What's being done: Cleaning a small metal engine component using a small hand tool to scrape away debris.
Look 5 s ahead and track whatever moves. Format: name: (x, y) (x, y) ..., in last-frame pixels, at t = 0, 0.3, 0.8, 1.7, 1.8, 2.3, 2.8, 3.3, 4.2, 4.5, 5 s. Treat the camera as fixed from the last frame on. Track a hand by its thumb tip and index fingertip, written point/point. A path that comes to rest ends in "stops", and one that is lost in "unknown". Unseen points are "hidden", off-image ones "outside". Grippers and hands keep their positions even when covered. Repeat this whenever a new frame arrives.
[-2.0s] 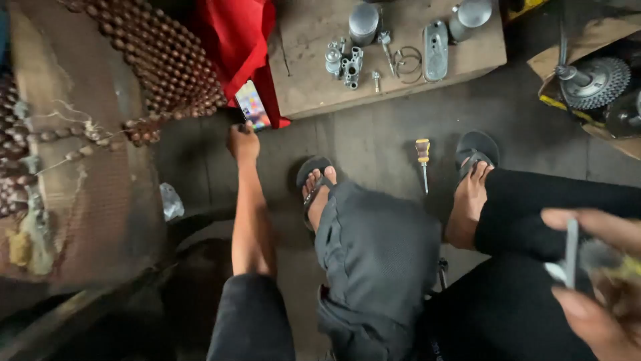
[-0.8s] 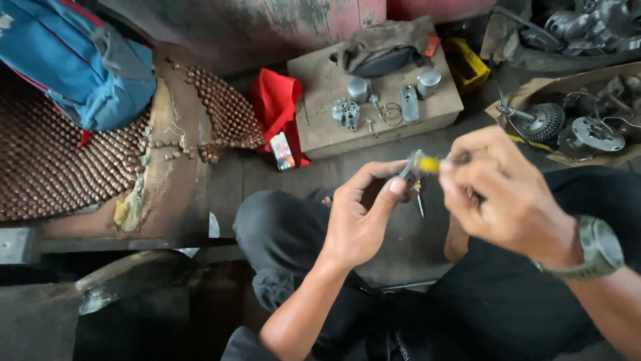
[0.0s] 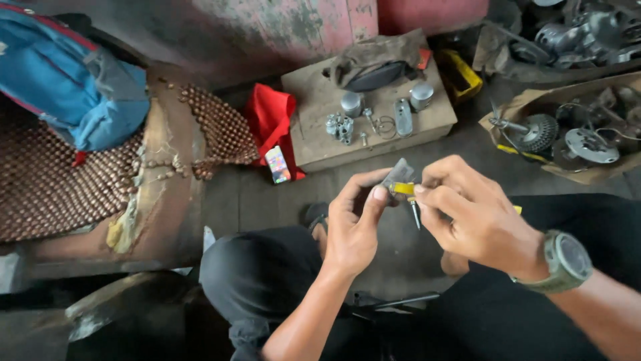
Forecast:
small grey metal engine component: (397, 178) (390, 179) (381, 178) (372, 186) (371, 184) (372, 187) (371, 186) (372, 186) (371, 187) (370, 187) (365, 185)
yellow-handled brush: (414, 190) (415, 175) (410, 176) (398, 188) (400, 187) (399, 191) (401, 189) (410, 178) (402, 185) (399, 188) (393, 186)
left hand: (384, 189)/(393, 173) (380, 189)/(390, 176) (370, 188)/(381, 175) (362, 194)/(372, 187) (361, 193)/(372, 186) (363, 195)/(372, 187) (361, 194)/(372, 187) (360, 194)/(371, 188) (359, 195)/(370, 187) (361, 195)/(369, 187) (357, 193)/(365, 182)
right hand: (422, 203)/(428, 202) (419, 184)/(435, 195) (414, 183)/(429, 191) (398, 199)/(407, 200) (401, 196)/(410, 200) (399, 198)/(406, 202) (403, 198)/(410, 203) (409, 185)/(413, 190) (404, 189)/(412, 199) (398, 194)/(406, 200) (396, 191)/(404, 197)

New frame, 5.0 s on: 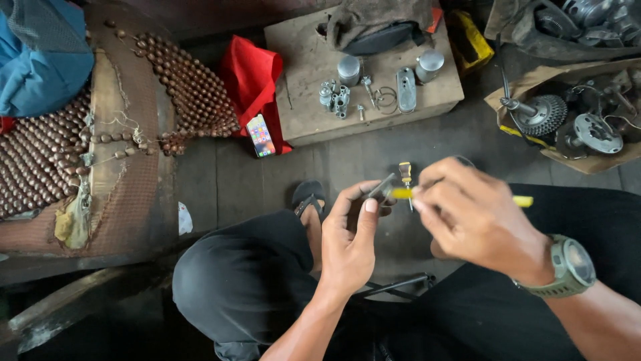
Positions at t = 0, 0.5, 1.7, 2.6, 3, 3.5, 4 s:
small grey metal engine component: (381, 191) (383, 190) (392, 198) (392, 201) (391, 199) stops
left hand: (373, 202)/(380, 185) (377, 205)/(382, 187) (392, 212)/(386, 196) (395, 216)/(386, 202) (394, 215)/(386, 203) stops
right hand: (419, 201)/(428, 208) (422, 204)/(432, 208) (416, 209)/(429, 206) (414, 214)/(428, 213) (414, 215)/(427, 214) (414, 216)/(417, 202) (413, 218)/(415, 205)

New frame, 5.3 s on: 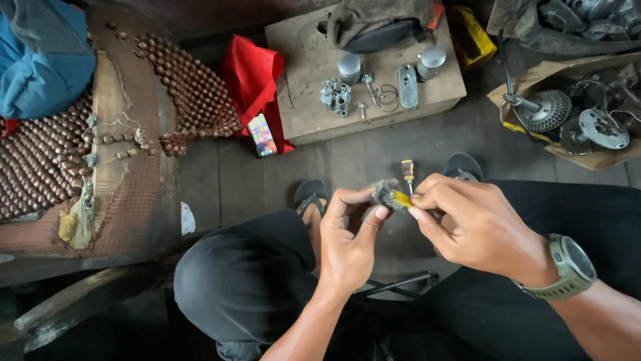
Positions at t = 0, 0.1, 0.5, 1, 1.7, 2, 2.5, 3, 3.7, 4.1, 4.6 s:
small grey metal engine component: (385, 194) (392, 199) (395, 197) (392, 198) (395, 199) (396, 199) (388, 195) (391, 196) (386, 196) (386, 194) (381, 193)
left hand: (384, 210)/(379, 198) (393, 216)/(387, 202) (396, 217)/(389, 201) (394, 214)/(388, 196) (397, 217)/(392, 200) (399, 216)/(394, 200) (389, 211)/(385, 192) (390, 212)/(389, 186) (379, 207)/(388, 182) stops
right hand: (417, 213)/(426, 212) (418, 210)/(429, 209) (421, 208)/(434, 208) (418, 211)/(427, 207) (418, 210)/(430, 203) (419, 210)/(429, 205) (418, 214)/(429, 213) (420, 208)/(433, 207) (415, 215)/(429, 214) (421, 202)/(435, 201) (414, 206)/(426, 203)

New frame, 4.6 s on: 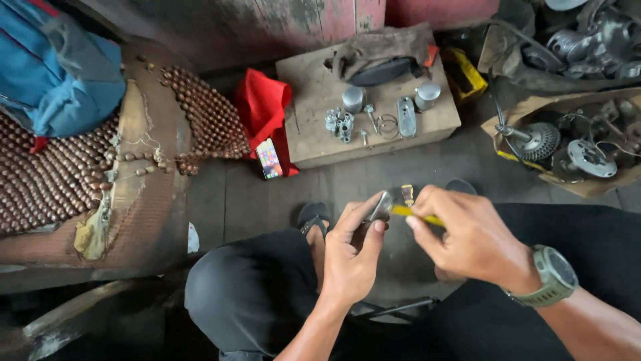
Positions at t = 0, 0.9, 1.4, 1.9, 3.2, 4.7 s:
small grey metal engine component: (381, 208) (384, 201) (400, 210) (420, 228) (464, 180) (413, 104)
yellow-handled brush: (413, 213) (428, 201) (438, 215) (457, 244) (502, 199) (448, 114)
left hand: (382, 222)/(384, 195) (387, 218)/(388, 185) (397, 227)/(399, 199) (422, 249)/(423, 221) (465, 204)/(462, 168) (408, 118)/(409, 94)
right hand: (411, 221)/(422, 219) (422, 211)/(435, 209) (436, 224)/(448, 223) (456, 251)/(468, 250) (496, 212)/(513, 207) (441, 122)/(442, 113)

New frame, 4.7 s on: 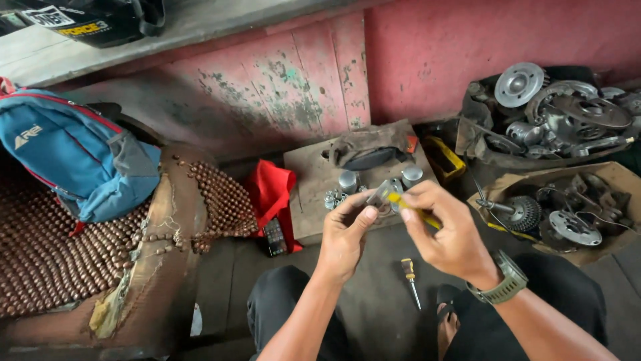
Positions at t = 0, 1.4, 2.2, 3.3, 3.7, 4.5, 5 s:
right hand: (403, 209)/(403, 202) (415, 196)/(415, 197) (402, 218)/(405, 217) (406, 210)/(410, 211) (403, 214)/(406, 216) (413, 207)/(416, 207) (411, 208)/(414, 207)

